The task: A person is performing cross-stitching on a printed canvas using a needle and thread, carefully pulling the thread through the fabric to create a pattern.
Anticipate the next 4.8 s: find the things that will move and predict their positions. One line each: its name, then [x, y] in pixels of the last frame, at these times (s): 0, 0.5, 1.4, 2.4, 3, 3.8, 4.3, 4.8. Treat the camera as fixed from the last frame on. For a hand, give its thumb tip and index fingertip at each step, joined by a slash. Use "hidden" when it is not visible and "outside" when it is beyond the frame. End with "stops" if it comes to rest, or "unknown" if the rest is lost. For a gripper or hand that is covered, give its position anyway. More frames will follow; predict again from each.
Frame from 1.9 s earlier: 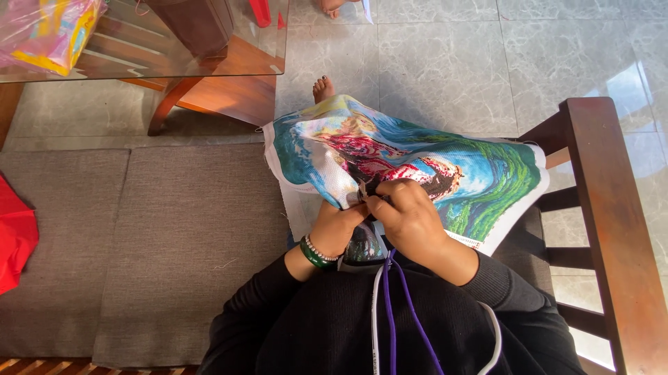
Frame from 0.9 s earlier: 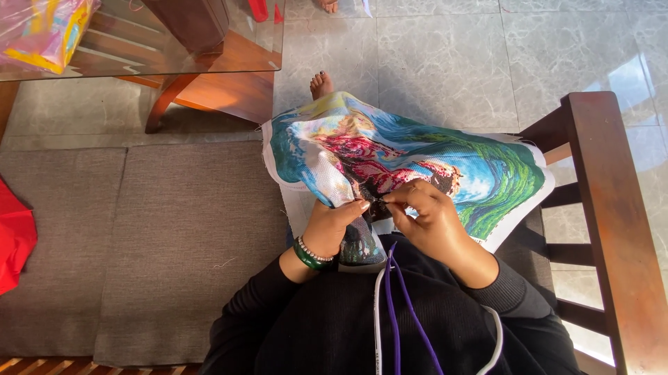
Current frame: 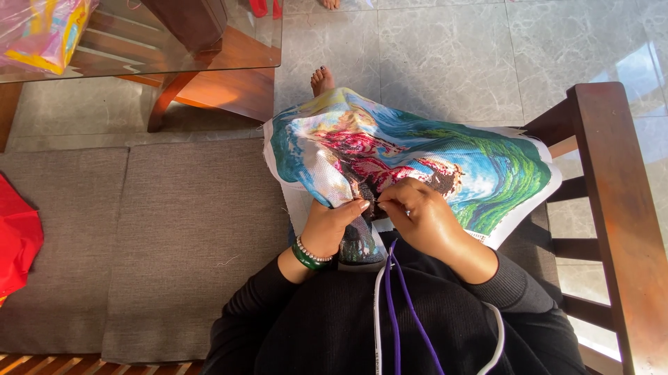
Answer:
needle with dark thread: [376, 202] [375, 204] [373, 202] [442, 176] [377, 203] stops
right hand: [384, 201]/[380, 196] [379, 201]/[380, 204] [378, 199]/[383, 193] [459, 173]/[456, 164] [387, 204]/[386, 202] [387, 200]/[386, 196] [382, 203]/[383, 206] [380, 204]/[381, 208]

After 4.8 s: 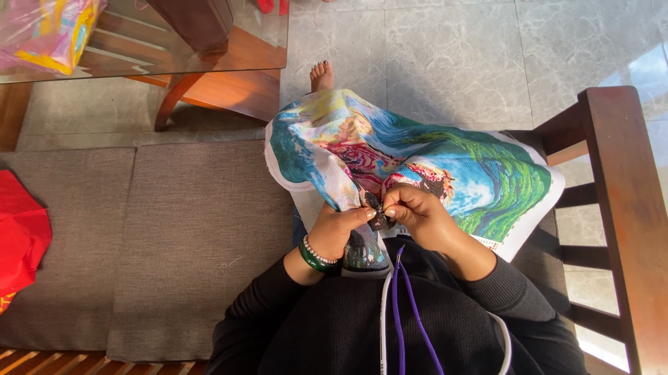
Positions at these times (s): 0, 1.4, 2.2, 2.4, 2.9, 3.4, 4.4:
needle with dark thread: [381, 211] [403, 214] [388, 218] [388, 215] [390, 212] [388, 210] [385, 205]
left hand: [377, 215]/[367, 197] [379, 209]/[366, 181] [380, 213]/[365, 187] [380, 212]/[362, 184] [381, 211]/[370, 187] [383, 214]/[371, 190] [378, 210]/[363, 184]
right hand: [384, 210]/[386, 213] [411, 201]/[403, 202] [392, 221]/[395, 217] [393, 220]/[396, 217] [392, 215]/[394, 217] [389, 217]/[392, 217] [388, 206]/[390, 211]

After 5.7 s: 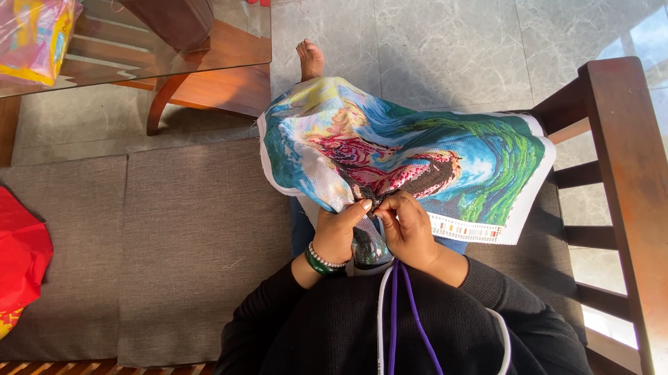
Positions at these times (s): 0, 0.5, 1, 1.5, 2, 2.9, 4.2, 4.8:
needle with dark thread: [374, 210] [375, 214] [375, 216] [375, 215] [375, 217] [366, 206] [440, 150] [471, 161]
right hand: [375, 211]/[380, 212] [377, 213]/[381, 212] [381, 216]/[383, 215] [380, 215]/[382, 216] [381, 216]/[382, 219] [367, 230]/[369, 200] [447, 145]/[449, 142] [483, 161]/[486, 160]

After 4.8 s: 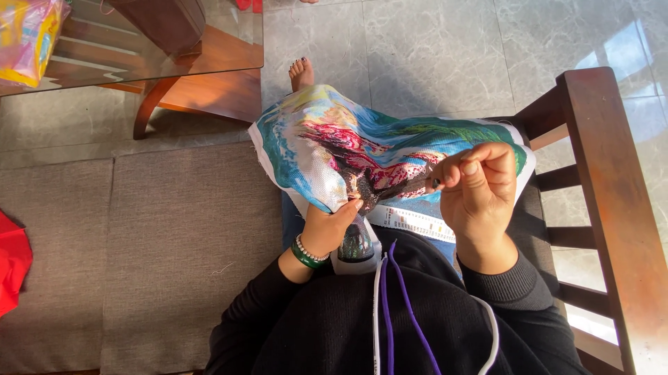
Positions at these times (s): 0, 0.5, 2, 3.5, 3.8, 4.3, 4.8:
needle with dark thread: [459, 160] [379, 194] [373, 209] [402, 182] [437, 184] [432, 137] [372, 188]
left hand: [360, 211]/[344, 182] [359, 215]/[339, 183] [362, 219]/[341, 189] [369, 218]/[355, 188] [368, 220]/[357, 194] [367, 216]/[353, 185] [364, 209]/[353, 183]
right hand: [471, 160]/[474, 159] [389, 200]/[387, 194] [379, 205]/[378, 206] [412, 179]/[406, 183] [458, 179]/[452, 178] [440, 133]/[436, 132] [376, 193]/[393, 200]

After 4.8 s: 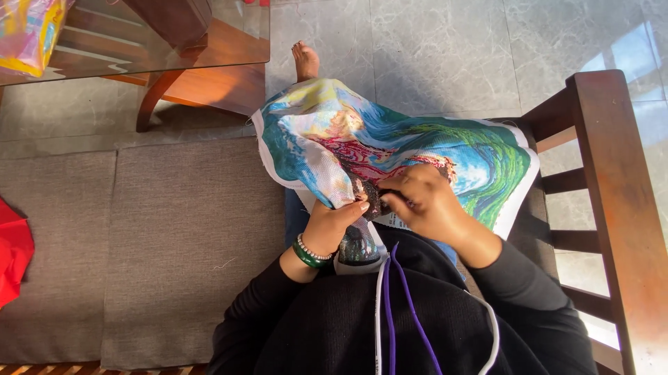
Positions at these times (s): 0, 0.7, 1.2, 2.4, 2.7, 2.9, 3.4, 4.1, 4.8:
printed cross-stitch canvas: [392, 158] [391, 157] [389, 163] [384, 162] [369, 170] [345, 173] [339, 152] [345, 152] [356, 149]
left hand: [368, 210]/[357, 183] [367, 213]/[356, 184] [361, 210]/[350, 185] [333, 217]/[333, 197] [263, 227]/[265, 209] [214, 229]/[188, 216] [310, 238]/[305, 215] [303, 203]/[293, 181] [244, 189]/[209, 190]
right hand: [380, 194]/[398, 201] [379, 194]/[371, 186] [407, 118]/[415, 122] [379, 214]/[376, 214] [381, 208]/[390, 208] [340, 200]/[343, 195] [317, 162]/[321, 159] [351, 210]/[349, 206] [468, 195]/[482, 198]

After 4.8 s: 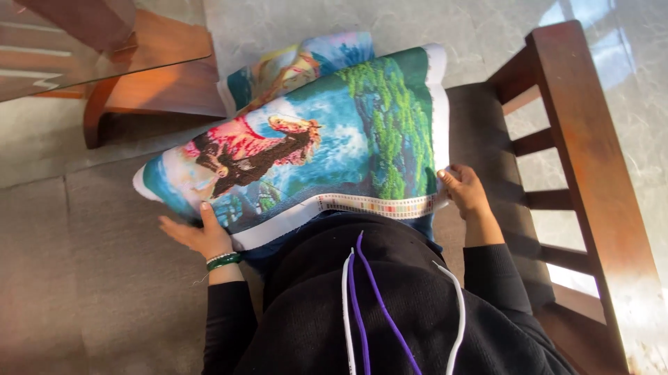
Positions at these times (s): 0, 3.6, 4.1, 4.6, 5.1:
printed cross-stitch canvas: [318, 141] [355, 126] [342, 113] [372, 148] [340, 151]
left hand: [205, 203]/[167, 210] [261, 194]/[253, 166] [286, 151]/[261, 134] [108, 224]/[176, 176] [203, 229]/[205, 212]

